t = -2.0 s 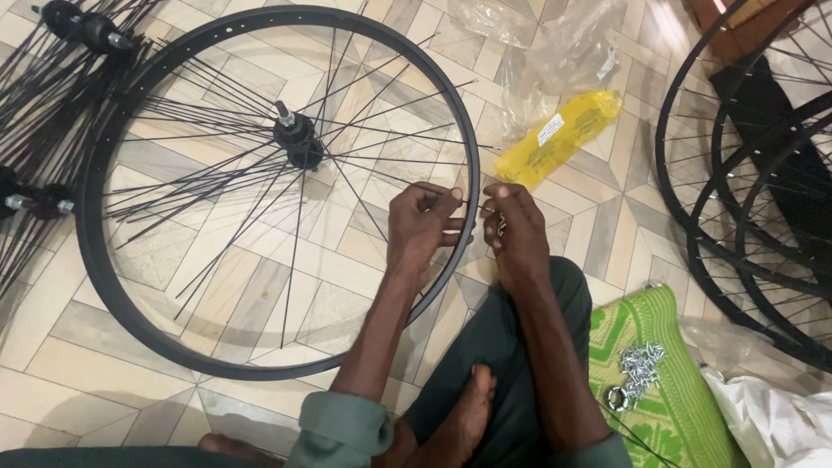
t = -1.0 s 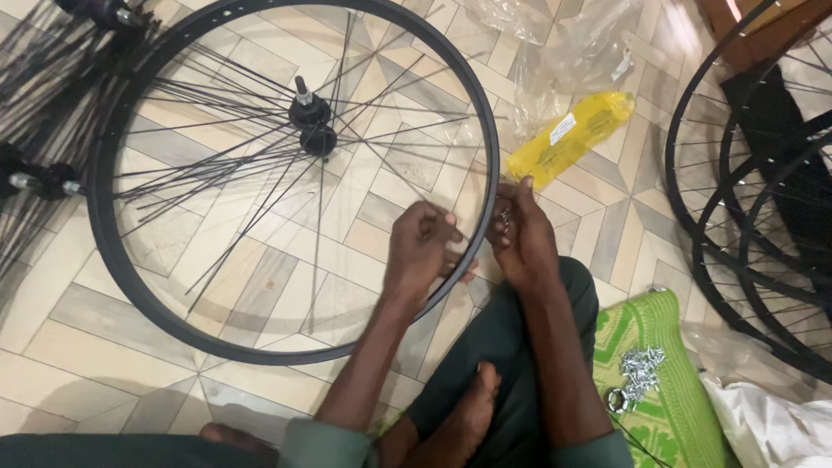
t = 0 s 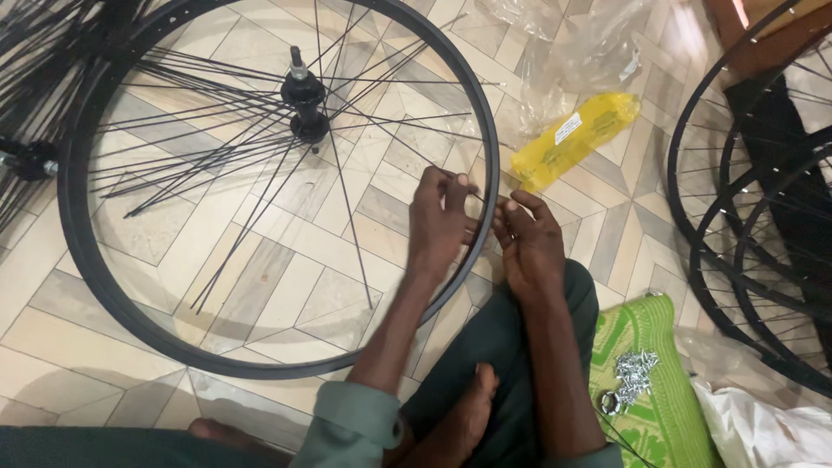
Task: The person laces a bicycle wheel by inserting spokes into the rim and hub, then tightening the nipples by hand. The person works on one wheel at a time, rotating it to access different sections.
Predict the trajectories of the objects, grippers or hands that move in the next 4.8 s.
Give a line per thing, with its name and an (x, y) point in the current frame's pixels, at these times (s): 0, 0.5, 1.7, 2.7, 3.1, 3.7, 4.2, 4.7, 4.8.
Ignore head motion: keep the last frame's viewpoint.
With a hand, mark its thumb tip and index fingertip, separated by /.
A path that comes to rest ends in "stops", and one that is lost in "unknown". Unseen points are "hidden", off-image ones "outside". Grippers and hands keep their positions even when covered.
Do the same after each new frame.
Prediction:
black bicycle wheel with hub and spokes: (279, 177) (282, 176) (283, 177) (313, 168) (318, 171) (320, 166) (317, 164) (317, 169) (316, 172)
left hand: (463, 176)/(461, 192) (483, 181)/(479, 196) (472, 174)/(478, 192) (426, 208)/(428, 200) (323, 224)/(304, 175) (361, 217)/(339, 205) (394, 142)/(354, 111) (298, 193)/(295, 167) (294, 193)/(288, 155)
right hand: (513, 205)/(516, 195) (519, 216)/(516, 208) (512, 203)/(511, 194) (478, 228)/(479, 201) (481, 227)/(480, 199) (484, 222)/(483, 194) stops

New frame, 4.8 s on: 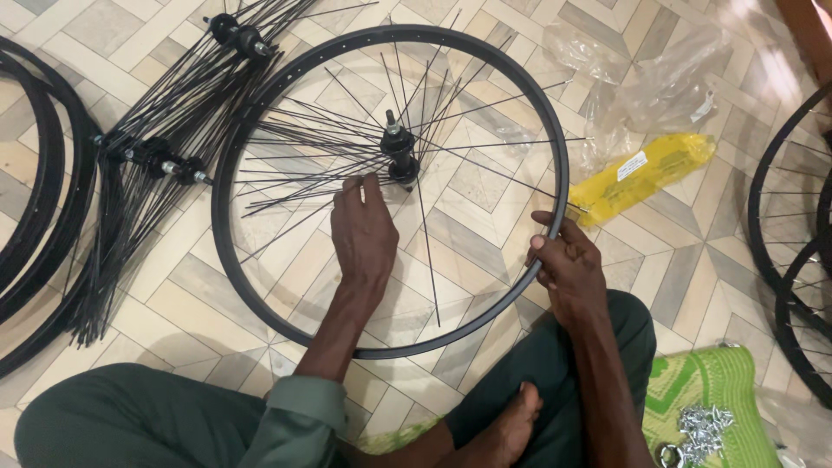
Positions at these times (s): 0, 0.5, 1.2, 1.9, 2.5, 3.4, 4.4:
black bicycle wheel with hub and spokes: (390, 190) (390, 187) (392, 188) (390, 187) (381, 199) (377, 202) (371, 196)
left hand: (371, 206)/(370, 175) (362, 171)/(365, 164) (363, 192)/(362, 194) (487, 218)/(460, 205) (520, 211)/(528, 233) (533, 205)/(529, 219) (542, 198)/(545, 223)
right hand: (533, 240)/(534, 216) (533, 243)/(534, 218) (533, 242)/(535, 219) (540, 237)/(536, 213) (576, 234)/(568, 213) (574, 235)/(576, 227) (574, 236)/(574, 228)

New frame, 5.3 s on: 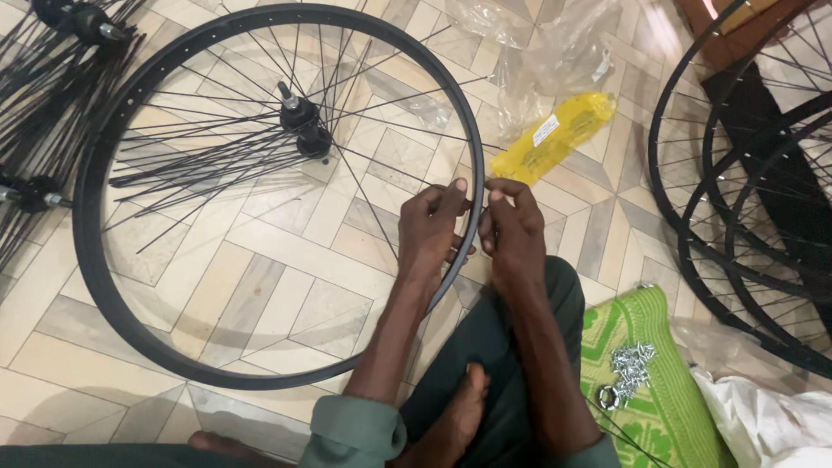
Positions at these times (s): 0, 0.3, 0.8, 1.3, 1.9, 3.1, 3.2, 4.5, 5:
black bicycle wheel with hub and spokes: (279, 194) (279, 194) (280, 194) (279, 196) (280, 191) (269, 179) stops
left hand: (461, 181)/(467, 206) (459, 179)/(467, 206) (455, 177)/(463, 210) (449, 177)/(458, 214) (434, 238)/(442, 251) (458, 184)/(457, 196) (457, 183)/(457, 197) (452, 185)/(454, 203) (451, 186)/(454, 200)
right hand: (497, 196)/(487, 192) (496, 197)/(490, 191) (505, 196)/(493, 189) (501, 194)/(485, 193) (482, 194)/(467, 201) (494, 211)/(488, 206) (493, 214)/(496, 214) (488, 200)/(479, 199) (490, 203)/(482, 199)

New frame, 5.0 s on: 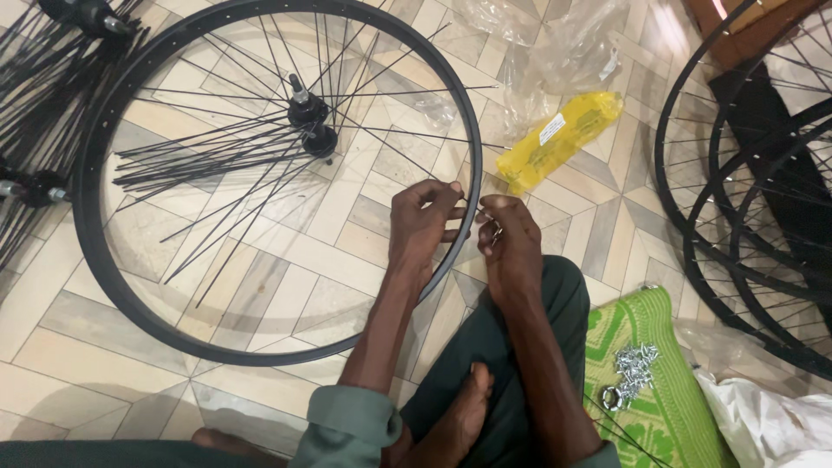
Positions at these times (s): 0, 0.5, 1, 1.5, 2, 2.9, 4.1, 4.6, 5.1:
black bicycle wheel with hub and spokes: (277, 179) (278, 180) (292, 178) (295, 174) (297, 171) (303, 177) stops
left hand: (458, 185)/(461, 199) (456, 183)/(463, 198) (364, 183)/(333, 157) (329, 203)/(310, 203) (397, 153)/(352, 147) (290, 149)/(284, 136) (356, 170)/(352, 186) (317, 189)/(324, 179) (311, 196)/(311, 181)
right hand: (497, 202)/(489, 198) (501, 203)/(486, 203) (463, 223)/(457, 218) (464, 219)/(458, 211) (466, 215)/(463, 205) (468, 221)/(464, 211) (474, 218)/(471, 207) stops

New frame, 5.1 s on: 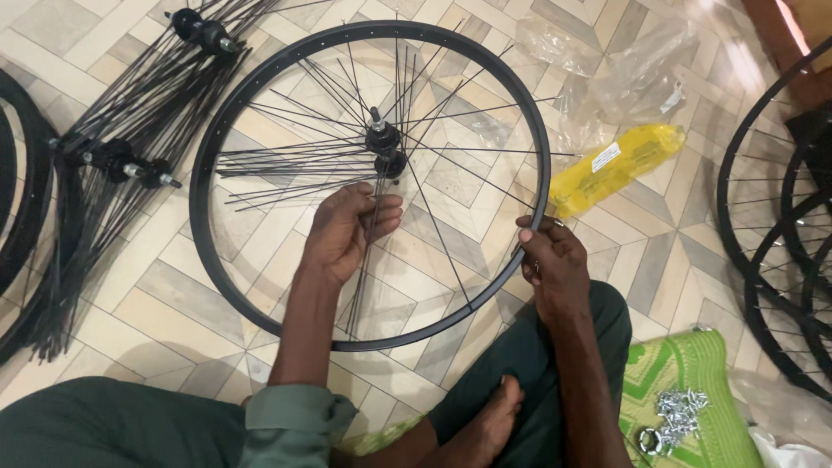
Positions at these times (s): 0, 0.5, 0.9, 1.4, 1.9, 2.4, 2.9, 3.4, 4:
black bicycle wheel with hub and spokes: (370, 183) (370, 186) (371, 186) (372, 192) (366, 202) (358, 197) (348, 190) stops
handful of silver spoke nipples: hidden hidden (538, 265) (554, 247) (577, 253) (569, 251) (550, 251) (551, 255) (552, 259)
left hand: (370, 198)/(371, 186) (364, 189)/(384, 181) (464, 205)/(430, 192) (504, 225)/(503, 240) (508, 209)/(512, 224) (500, 203)/(505, 219) (514, 195)/(515, 212) stops
right hand: (523, 234)/(520, 225) (527, 233)/(523, 224) (529, 233)/(524, 225) (581, 216)/(550, 214) (594, 232)/(594, 223) (592, 228)/(586, 222) (557, 234)/(558, 227) (550, 231)/(552, 222) (554, 239)/(552, 230)

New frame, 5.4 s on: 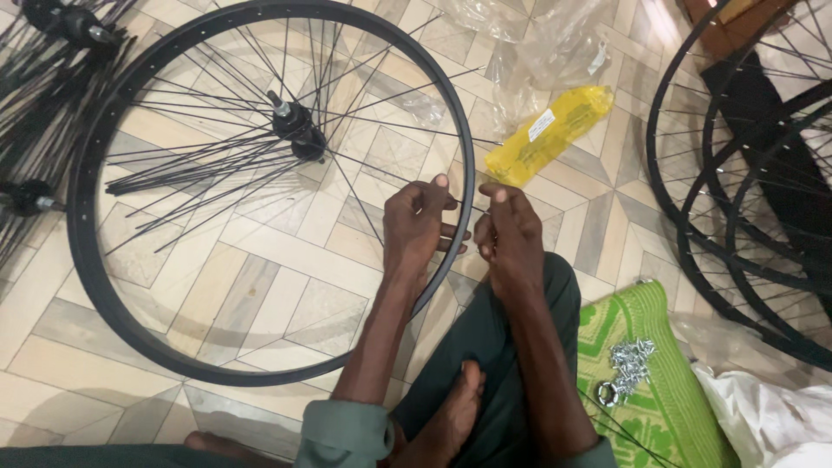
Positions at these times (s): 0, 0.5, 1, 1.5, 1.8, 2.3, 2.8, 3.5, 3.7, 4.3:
black bicycle wheel with hub and spokes: (270, 191) (272, 190) (275, 187) (287, 183) (286, 190) (282, 189) (267, 183) stops
left hand: (444, 176)/(452, 200) (401, 221)/(369, 206) (422, 239)/(421, 246) (451, 203)/(448, 205) (454, 194)/(452, 197) (455, 179)/(450, 189) (444, 170)/(442, 179) (452, 179)/(444, 191) stops
right hand: (499, 198)/(483, 196) (488, 199)/(485, 189) (491, 194)/(493, 181) (515, 208)/(500, 199) (504, 214)/(502, 196) (491, 212)/(494, 197) (496, 204)/(488, 199) (484, 209)/(485, 199) (492, 189)/(479, 190) (487, 200)/(484, 185)

